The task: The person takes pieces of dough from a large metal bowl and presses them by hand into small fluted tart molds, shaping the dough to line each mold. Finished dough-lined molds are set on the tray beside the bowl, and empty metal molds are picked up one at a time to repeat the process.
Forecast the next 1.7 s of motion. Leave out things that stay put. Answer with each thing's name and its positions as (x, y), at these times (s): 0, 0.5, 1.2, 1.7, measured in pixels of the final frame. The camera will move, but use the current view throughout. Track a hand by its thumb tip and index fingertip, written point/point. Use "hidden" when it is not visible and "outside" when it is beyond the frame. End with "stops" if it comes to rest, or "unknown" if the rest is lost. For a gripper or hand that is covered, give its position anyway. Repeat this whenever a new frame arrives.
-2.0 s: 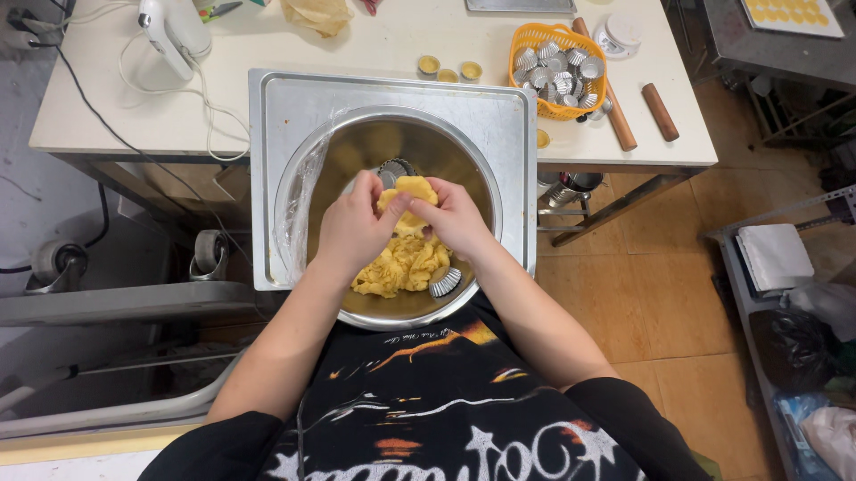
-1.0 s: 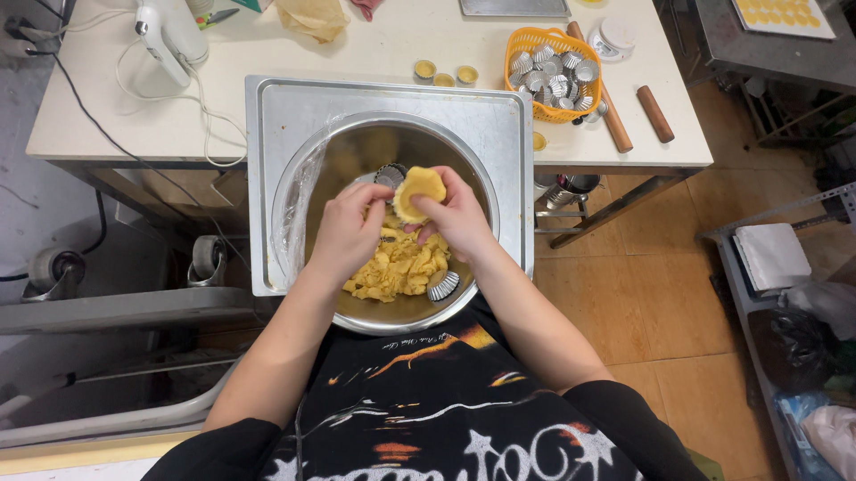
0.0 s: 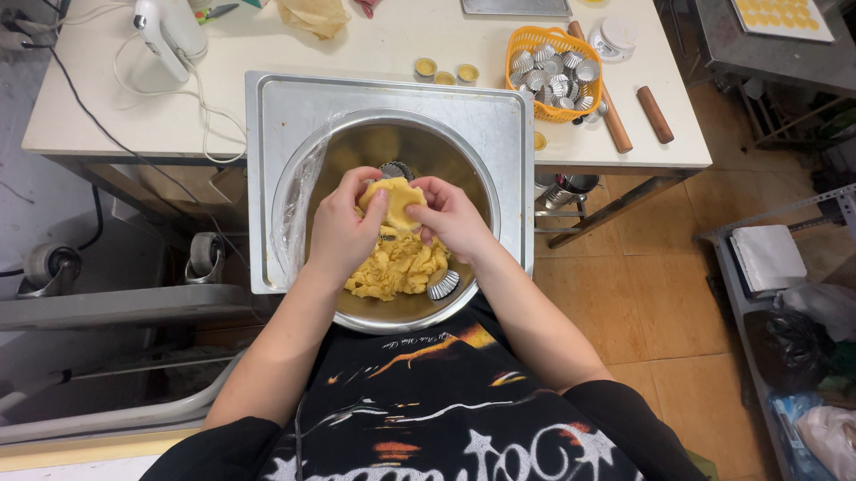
left hand: (384, 191)/(378, 174) (397, 198)/(387, 199) (391, 195)/(381, 199) (384, 189)/(377, 193)

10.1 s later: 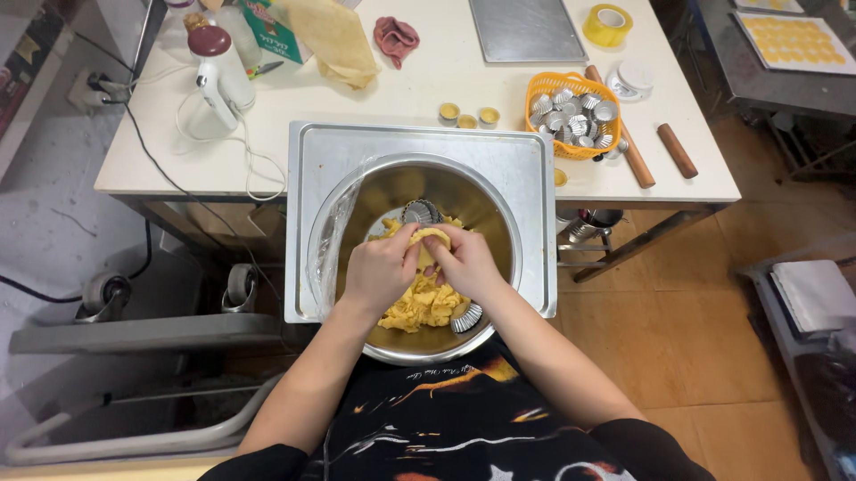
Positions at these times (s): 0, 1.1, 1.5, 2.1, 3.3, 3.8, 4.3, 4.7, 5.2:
left hand: (418, 243)/(420, 226) (421, 242)/(423, 226) (422, 241)/(422, 227) (422, 248)/(423, 233) (424, 244)/(423, 228) (422, 241)/(421, 222) (420, 242)/(420, 223) (429, 245)/(417, 220) (403, 221)/(405, 223)

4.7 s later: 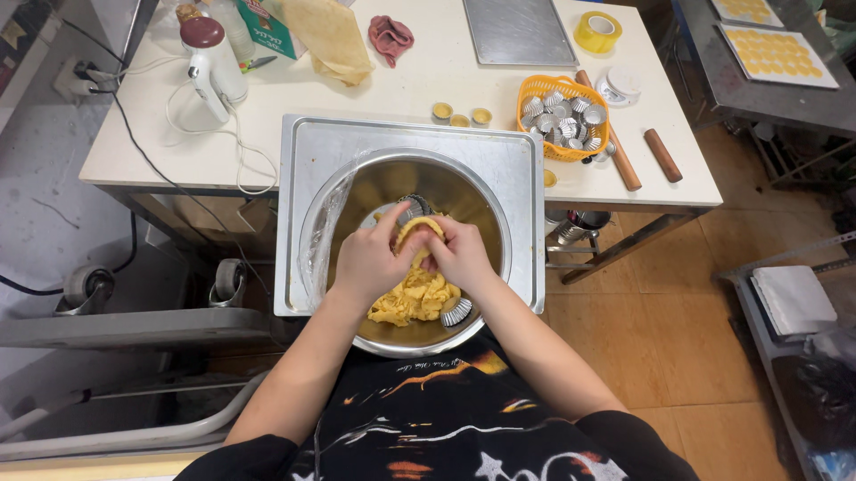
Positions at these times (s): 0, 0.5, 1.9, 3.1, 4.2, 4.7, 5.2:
left hand: (418, 238)/(407, 213) (394, 213)/(395, 215) (391, 212)/(390, 212) (408, 216)/(402, 232) (416, 233)/(421, 213) (409, 226)/(412, 211) (414, 237)/(410, 222)
right hand: (422, 232)/(412, 229) (430, 225)/(416, 227) (419, 244)/(420, 234) (426, 239)/(415, 237) (429, 227)/(426, 203) (423, 226)/(415, 227) (420, 230)/(412, 223)

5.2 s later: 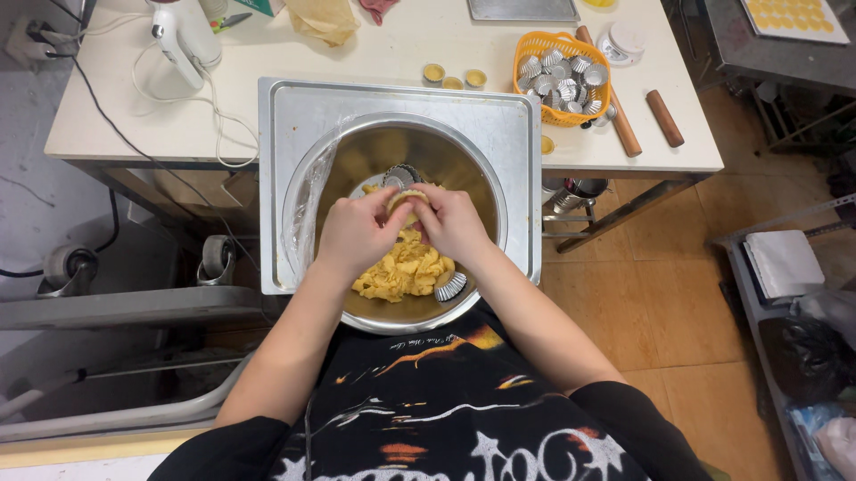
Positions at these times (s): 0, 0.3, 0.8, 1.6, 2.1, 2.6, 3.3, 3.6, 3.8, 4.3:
left hand: (403, 209)/(399, 193) (395, 200)/(396, 193) (397, 210)/(403, 196) (402, 205)/(403, 191) (399, 200)/(403, 193) (398, 208)/(398, 194) (399, 208)/(399, 191) (397, 200)/(397, 188) (398, 207)/(399, 187) (416, 204)/(384, 213)

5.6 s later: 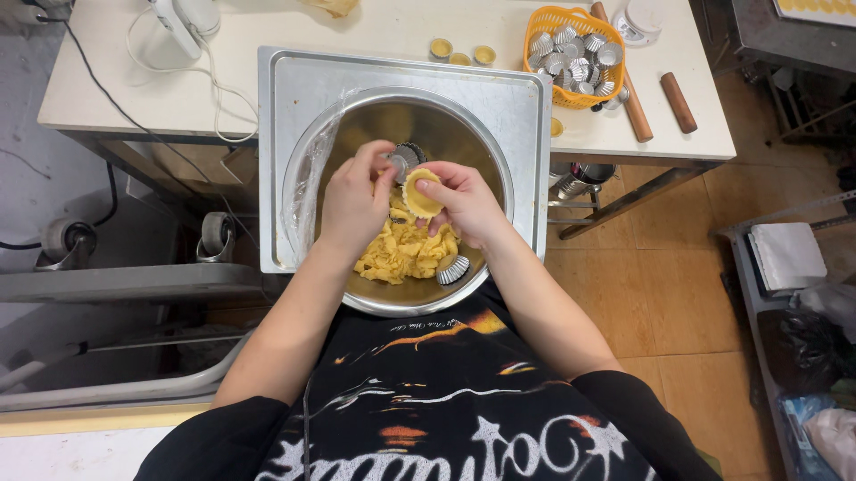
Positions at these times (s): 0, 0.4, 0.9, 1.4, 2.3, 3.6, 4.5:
fluted tart mold lined with dough: (423, 192) (428, 180) (431, 179) (431, 182) (421, 190) (435, 179) (429, 186)
left hand: (393, 166)/(388, 158) (416, 182)/(400, 193) (409, 173)/(397, 190) (393, 175)/(399, 159) (404, 165)/(390, 189) (396, 176)/(399, 182) (397, 169)/(397, 170)
right hand: (422, 183)/(412, 177) (427, 181)/(418, 158) (427, 179)/(426, 161) (429, 181)/(425, 165) (416, 186)/(411, 176) (433, 171)/(428, 165) (426, 178)/(416, 171)

